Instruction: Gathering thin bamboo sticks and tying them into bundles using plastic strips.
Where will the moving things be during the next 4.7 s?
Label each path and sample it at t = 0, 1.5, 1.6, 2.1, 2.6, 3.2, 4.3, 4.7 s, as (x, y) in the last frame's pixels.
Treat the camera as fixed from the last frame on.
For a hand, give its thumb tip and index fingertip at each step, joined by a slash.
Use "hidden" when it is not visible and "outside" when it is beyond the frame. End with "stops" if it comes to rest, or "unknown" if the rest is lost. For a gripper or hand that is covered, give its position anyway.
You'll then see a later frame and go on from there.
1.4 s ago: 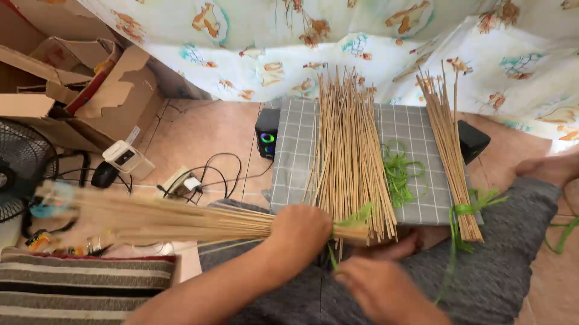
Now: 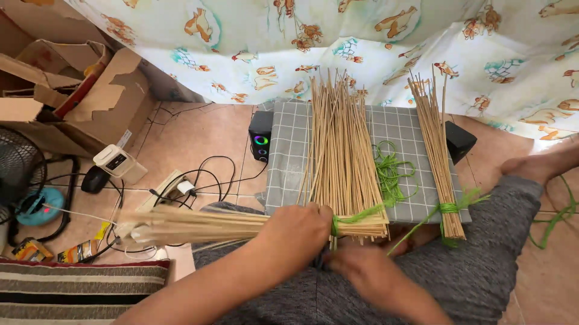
bundle of bamboo sticks: (253, 226) (224, 224) (243, 235) (303, 252) (326, 265) (335, 258) (335, 255) (336, 253)
green plastic strip: (339, 226) (354, 255) (365, 268) (340, 223) (356, 236) (361, 231) (352, 222) (357, 225)
left hand: (317, 227)/(315, 219) (334, 251)/(320, 248) (346, 260)/(338, 261) (334, 237)/(324, 233) (376, 248)/(359, 228) (358, 208)/(364, 205) (334, 210)/(340, 215) (369, 244)/(368, 236)
right hand: (337, 267)/(329, 264) (367, 251)/(365, 250) (370, 231)/(368, 241) (364, 254)/(361, 253) (380, 235)/(373, 248) (369, 236)/(367, 239) (376, 233)/(363, 217) (359, 241)/(351, 218)

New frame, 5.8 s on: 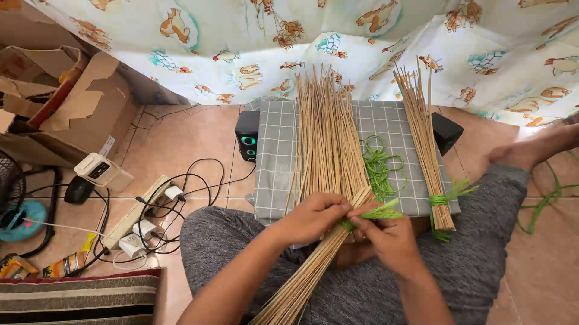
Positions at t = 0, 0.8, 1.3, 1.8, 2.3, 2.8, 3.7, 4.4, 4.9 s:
bundle of bamboo sticks: (312, 264) (317, 266) (317, 263) (315, 264) (308, 260) (317, 266) (423, 124) (410, 144) (405, 141)
green plastic strip: (362, 218) (369, 205) (358, 215) (353, 209) (338, 220) (352, 228) (438, 198) hidden hidden
left hand: (344, 210)/(348, 223) (350, 219)/(354, 212) (351, 219)/(352, 227) (348, 213)/(347, 217) (330, 201)/(325, 196) (339, 209)/(347, 193) (284, 161)/(282, 153) (290, 164)/(290, 159) (289, 158)/(289, 153)
right hand: (356, 223)/(353, 216) (363, 214)/(380, 181) (365, 223)/(366, 213) (358, 223)/(357, 221) (355, 241)/(362, 252) (345, 244)/(338, 228) (430, 196)/(443, 166) (410, 194)/(418, 162) (387, 166)/(381, 151)

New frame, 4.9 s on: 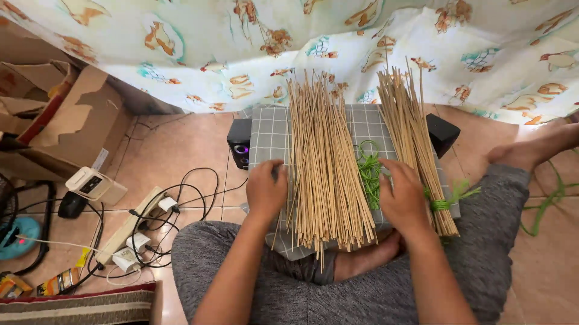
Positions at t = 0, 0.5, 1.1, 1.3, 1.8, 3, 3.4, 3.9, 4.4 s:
bundle of bamboo sticks: hidden hidden hidden (301, 160) (306, 159) (312, 157) (311, 158) (294, 159) (300, 153)
left hand: (283, 171)/(282, 165) (297, 119)/(297, 118) (298, 128)/(297, 126) (301, 130)/(301, 129) (311, 171)/(295, 169) (310, 169)/(298, 146) (311, 160)/(297, 151) (302, 160)/(297, 154) (305, 169)/(293, 161)
right hand: (385, 177)/(378, 161) (339, 159)/(338, 153) (321, 185)/(328, 165) (320, 185)/(322, 168) (323, 190)/(322, 174) (326, 188)/(327, 167) (325, 189)/(327, 169) (324, 187)/(320, 167) (327, 190)/(316, 182)

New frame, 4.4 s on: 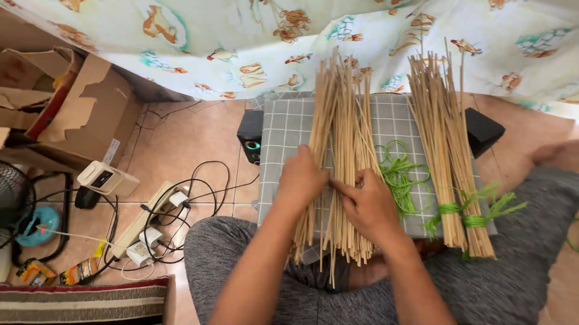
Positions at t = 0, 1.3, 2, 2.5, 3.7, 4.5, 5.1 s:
bundle of bamboo sticks: (317, 153) (317, 87) (325, 84) (334, 85) (299, 122) (310, 104) (315, 97)
left hand: (321, 173)/(308, 162) (342, 135)/(330, 130) (333, 138)/(321, 148) (335, 146)/(324, 149) (357, 184)/(353, 192) (373, 166)/(358, 136) (355, 147)/(355, 137)
right hand: (345, 195)/(334, 186) (338, 194)/(336, 183) (353, 194)/(364, 167) (384, 211)/(385, 183) (356, 218)/(370, 214) (329, 192)/(330, 165) (325, 214)/(345, 158)

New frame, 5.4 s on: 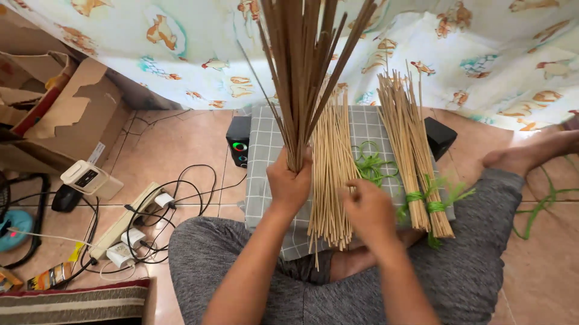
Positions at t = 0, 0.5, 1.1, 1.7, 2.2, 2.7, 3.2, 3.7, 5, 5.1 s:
bundle of bamboo sticks: (299, 90) (319, 90) (304, 91) (292, 84) (288, 79) (304, 100) (247, 109) (196, 165) (312, 281) (318, 282)
left hand: (306, 149)/(307, 156) (312, 150)/(311, 158) (307, 148)/(307, 147) (303, 147)/(302, 142) (301, 147)/(301, 137) (333, 143)/(310, 152) (313, 159)/(315, 154) (318, 211)/(316, 209) (337, 285)/(348, 274) (342, 287)/(345, 277)
right hand: (342, 196)/(346, 188) (340, 209)/(349, 182) (372, 199)/(381, 192) (397, 194)/(399, 190) (416, 210)/(432, 174) (351, 187)/(352, 176) (320, 226)/(331, 189) (328, 255)/(329, 230) (375, 251)/(363, 206) (373, 248)/(362, 211)

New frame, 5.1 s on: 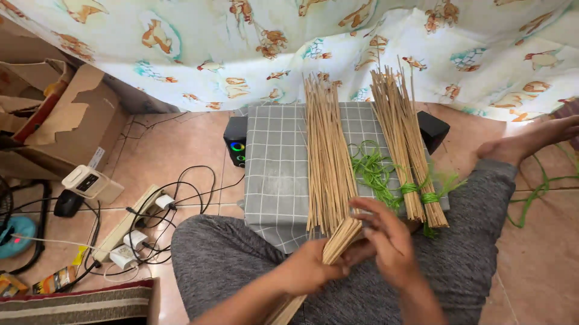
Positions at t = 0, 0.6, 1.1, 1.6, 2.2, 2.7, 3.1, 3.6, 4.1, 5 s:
bundle of bamboo sticks: (317, 271) (314, 285) (312, 277) (295, 272) (266, 253) (270, 251) (269, 247) (274, 248) (289, 240) (311, 214)
single thin bamboo stick: hidden hidden hidden hidden (320, 238) (313, 242) (316, 235) (315, 201) hidden hidden
left hand: (340, 275)/(343, 265) (344, 283)/(345, 274) (333, 284)/(336, 274) (324, 268)/(330, 260) (292, 223)/(295, 209) (297, 216)/(302, 204) (295, 213)/(300, 200) (302, 215)/(306, 211) (318, 198)/(318, 194) (340, 181)/(346, 179)
right hand: (369, 235)/(358, 201) (336, 231)/(338, 243) (367, 190)/(365, 182) (375, 172)/(377, 167) (341, 259)/(348, 262) (320, 275)/(323, 275) (325, 270)/(324, 277) (335, 248)/(332, 229) (374, 234)/(374, 219) (366, 182)/(356, 170)

